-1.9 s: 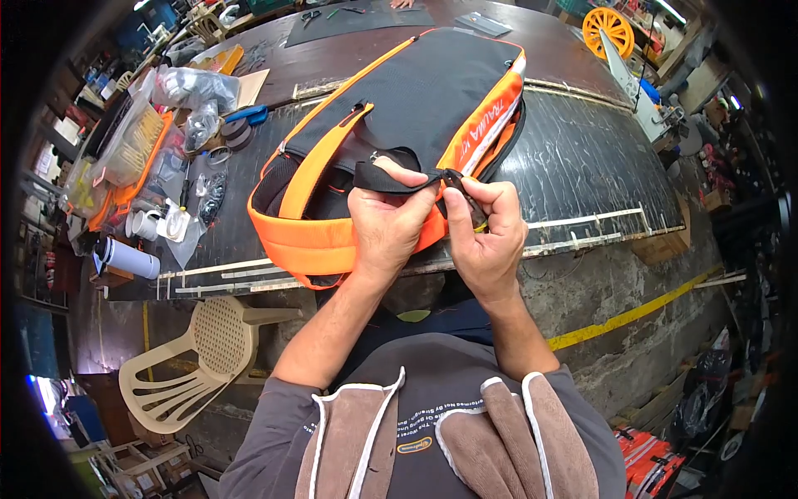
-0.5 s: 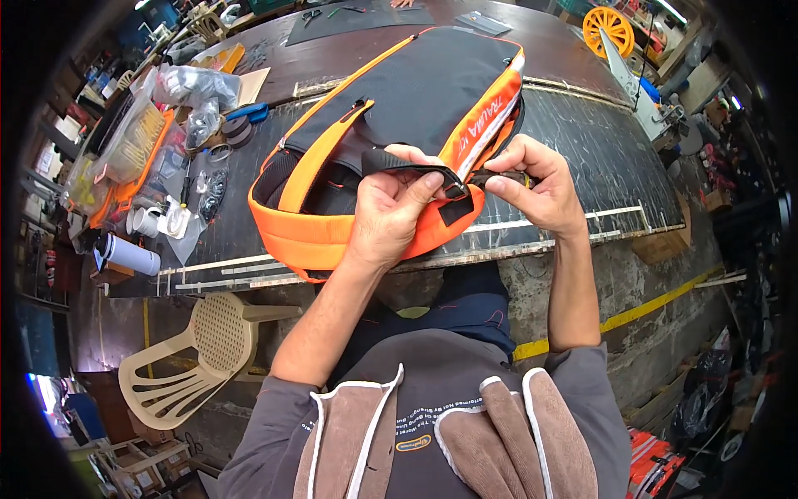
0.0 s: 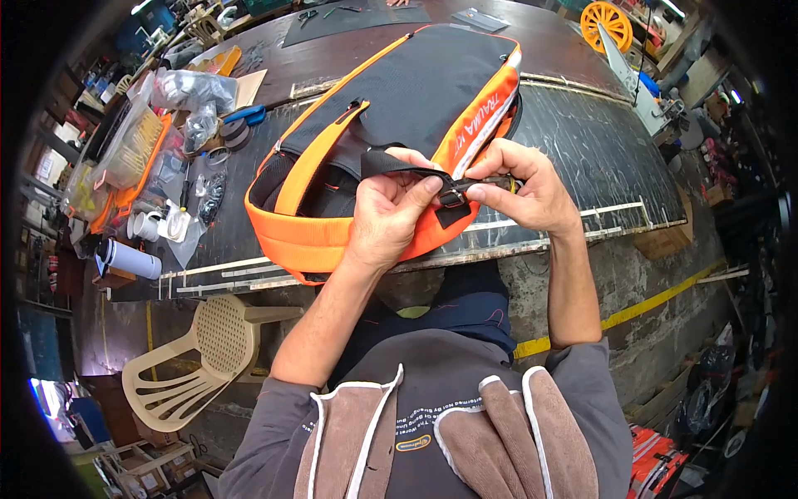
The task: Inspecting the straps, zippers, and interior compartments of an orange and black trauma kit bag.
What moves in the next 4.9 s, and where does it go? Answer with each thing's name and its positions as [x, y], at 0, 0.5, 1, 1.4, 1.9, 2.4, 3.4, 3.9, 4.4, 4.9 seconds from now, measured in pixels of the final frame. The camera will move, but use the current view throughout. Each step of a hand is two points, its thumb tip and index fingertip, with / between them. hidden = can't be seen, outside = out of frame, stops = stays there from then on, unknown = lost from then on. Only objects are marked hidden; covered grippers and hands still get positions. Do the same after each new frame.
small metal thread snips: [489, 186] [467, 179] [465, 185] [469, 167] [469, 187] [495, 183] [514, 163] [509, 153] [602, 34] [438, 196]
left hand: [436, 177]/[427, 161] [428, 180]/[413, 165] [429, 176]/[412, 162] [428, 168]/[415, 153] [431, 171]/[424, 174] [397, 146]/[407, 167] [442, 233]/[457, 216] [433, 306]/[460, 244] [316, 146]/[292, 88] [354, 179]/[358, 154]
right hand: [472, 195]/[473, 180] [470, 183]/[467, 172] [461, 191]/[463, 177] [470, 173]/[471, 166] [445, 186]/[453, 167] [496, 154]/[488, 158] [496, 165]/[489, 196] [511, 163]/[529, 155] [644, 27]/[633, 32] [413, 200]/[410, 182]

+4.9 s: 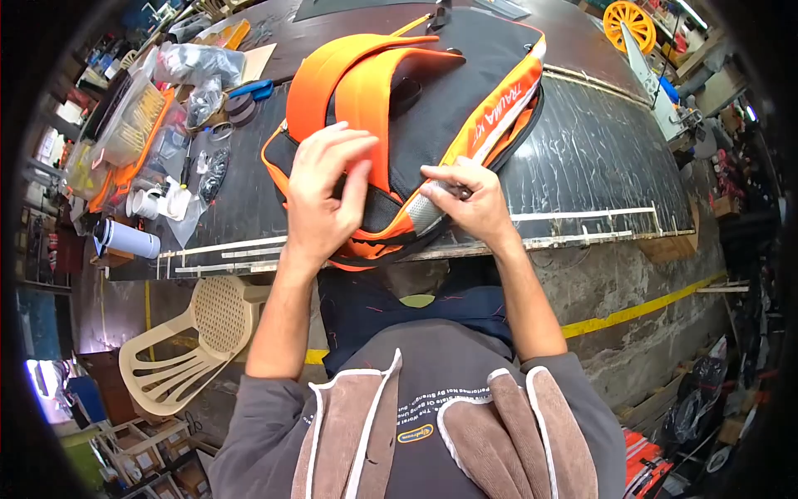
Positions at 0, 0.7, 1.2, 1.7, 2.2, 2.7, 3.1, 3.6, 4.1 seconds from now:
orange and black trauma kit bag: [409, 125] [409, 125] [390, 133] [393, 128] [393, 128] [405, 125] [395, 115] [375, 120] [363, 120]
small metal thread snips: [451, 188] [486, 187] [504, 187] [485, 190] [505, 187] [494, 180] [496, 169] [492, 175] [512, 187]
left hand: [366, 167]/[371, 140] [308, 207]/[306, 191] [283, 225]/[295, 205] [333, 151]/[328, 137] [177, 208]/[206, 216] [317, 239]/[332, 211] [302, 241]/[340, 226] [308, 209]/[327, 182] [377, 200]/[390, 193]
right hand: [425, 191]/[423, 171] [485, 114]/[480, 117] [489, 176]/[477, 193] [473, 187]/[467, 196] [489, 182]/[477, 187] [476, 176]/[474, 184] [482, 164]/[488, 168] [501, 148]/[477, 145] [513, 161]/[506, 167]

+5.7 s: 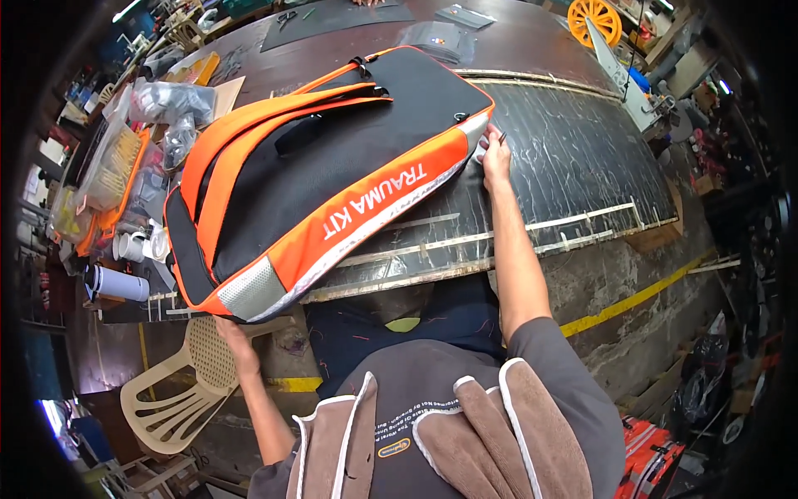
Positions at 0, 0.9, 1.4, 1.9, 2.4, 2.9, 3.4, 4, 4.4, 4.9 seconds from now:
orange and black trauma kit bag: [327, 177] [314, 153] [335, 166] [368, 172] [345, 205] [339, 248] [332, 246] [325, 246] [330, 240] [351, 217]
small metal thread snips: hidden [510, 100] [527, 150] [508, 172] [486, 197] [460, 225] hidden hidden hidden hidden
left hand: [229, 318]/[216, 294] [174, 253]/[155, 234] [233, 133]/[237, 141] [432, 210]/[391, 223] [383, 345]/[325, 331] [286, 370]/[253, 350] [242, 361]/[254, 355] [229, 349]/[250, 342] [200, 344]/[228, 336] [159, 295]/[191, 296]
right hand: [497, 129]/[488, 124] [499, 92]/[486, 85] [515, 139]/[497, 137] [484, 131]/[488, 139] [451, 139]/[465, 143] [447, 244]/[442, 223] [425, 261]/[420, 254] [448, 112]/[445, 124] [492, 106]/[503, 102] [555, 155]/[560, 169]

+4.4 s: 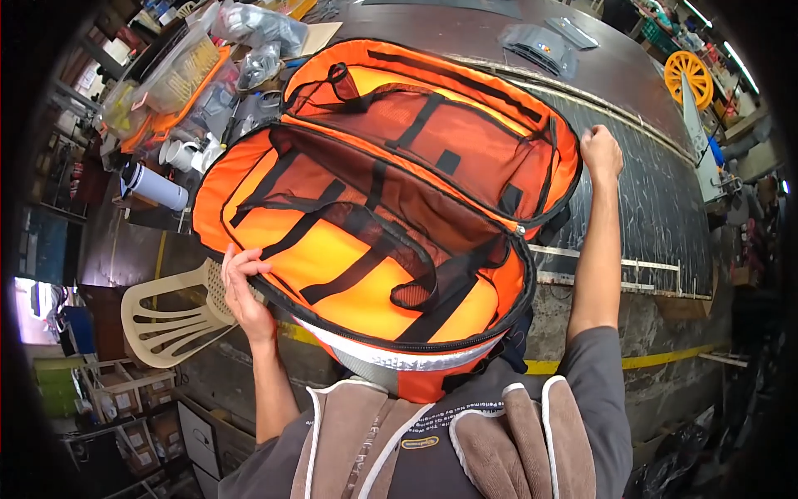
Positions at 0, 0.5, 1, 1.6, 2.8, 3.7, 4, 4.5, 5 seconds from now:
orange and black trauma kit bag: [387, 206] [419, 190] [471, 182] [479, 184] stops
small metal thread snips: hidden hidden [624, 295] [639, 273] [501, 157] [518, 195] [523, 209] [522, 215] [504, 208]
left hand: [230, 270]/[261, 270] [206, 206]/[242, 217] [364, 127]/[359, 134] [486, 170]/[482, 159] [468, 148]/[471, 156] [497, 210]/[484, 210] [482, 178]/[480, 186] [487, 192]/[481, 188] [485, 189]/[483, 193]
right hand: [579, 129]/[589, 128] [622, 195]/[622, 210] [615, 275]/[610, 294] [631, 260]/[644, 258] [495, 166]/[507, 162] [522, 209]/[524, 218] [520, 210]/[530, 202] [516, 213]/[528, 199] [501, 209]/[506, 200]

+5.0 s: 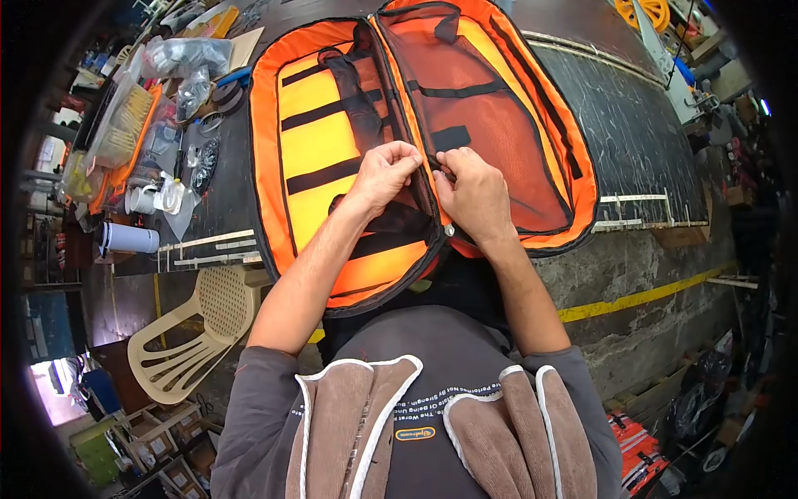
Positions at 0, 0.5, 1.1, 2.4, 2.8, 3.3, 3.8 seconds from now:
small metal thread snips: [443, 170] [441, 165] [451, 166] [448, 156] [449, 155] [440, 166] [471, 156]
left hand: [422, 154]/[421, 159] [420, 155]/[419, 158] [411, 143]/[410, 142] [417, 150]/[419, 153] [412, 151]/[411, 152] [397, 149]/[394, 153] [201, 235]/[188, 206]
right hand: [440, 172]/[443, 161] [443, 167]/[447, 160] [439, 166]/[447, 165] [442, 163]/[455, 148] [436, 166]/[454, 148] [431, 174]/[445, 160] [453, 158]/[468, 159]

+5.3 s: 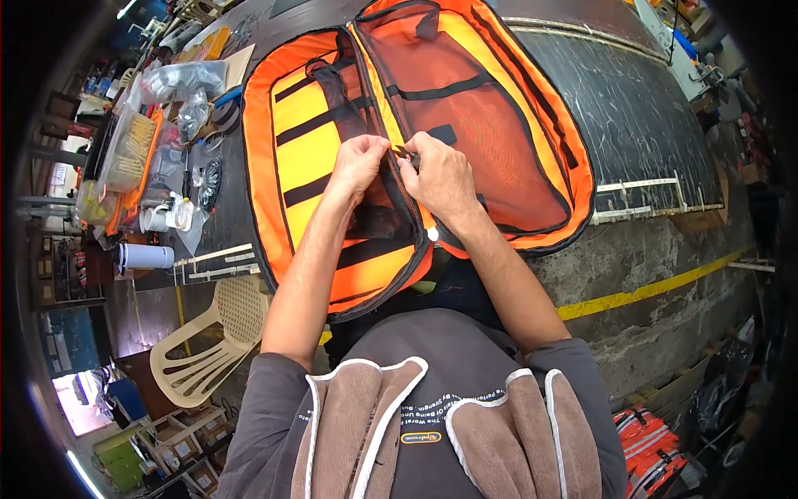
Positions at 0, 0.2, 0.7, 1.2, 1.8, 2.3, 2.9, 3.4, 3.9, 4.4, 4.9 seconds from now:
small metal thread snips: [407, 155] [409, 156] [412, 155] [405, 154] [406, 156] [405, 156] [405, 153] [405, 154] [417, 137] [407, 155] [406, 150]
left hand: [385, 137]/[391, 145] [380, 126]/[385, 134] [384, 149]/[382, 140] [383, 148]/[381, 144] [386, 158]/[380, 136] [386, 157]/[381, 135] [387, 157]/[381, 137] [386, 158]/[381, 136] [395, 147]/[387, 139] [380, 130]/[378, 141] [386, 123]/[384, 134]
right hand: [403, 158]/[414, 146] [405, 159]/[416, 150] [408, 158]/[420, 147] [404, 159]/[413, 147] [404, 160]/[412, 146] [403, 161]/[411, 147] [401, 159]/[413, 145] [401, 160]/[412, 144] [408, 140]/[425, 127] [402, 158]/[412, 148] [402, 152]/[413, 143]

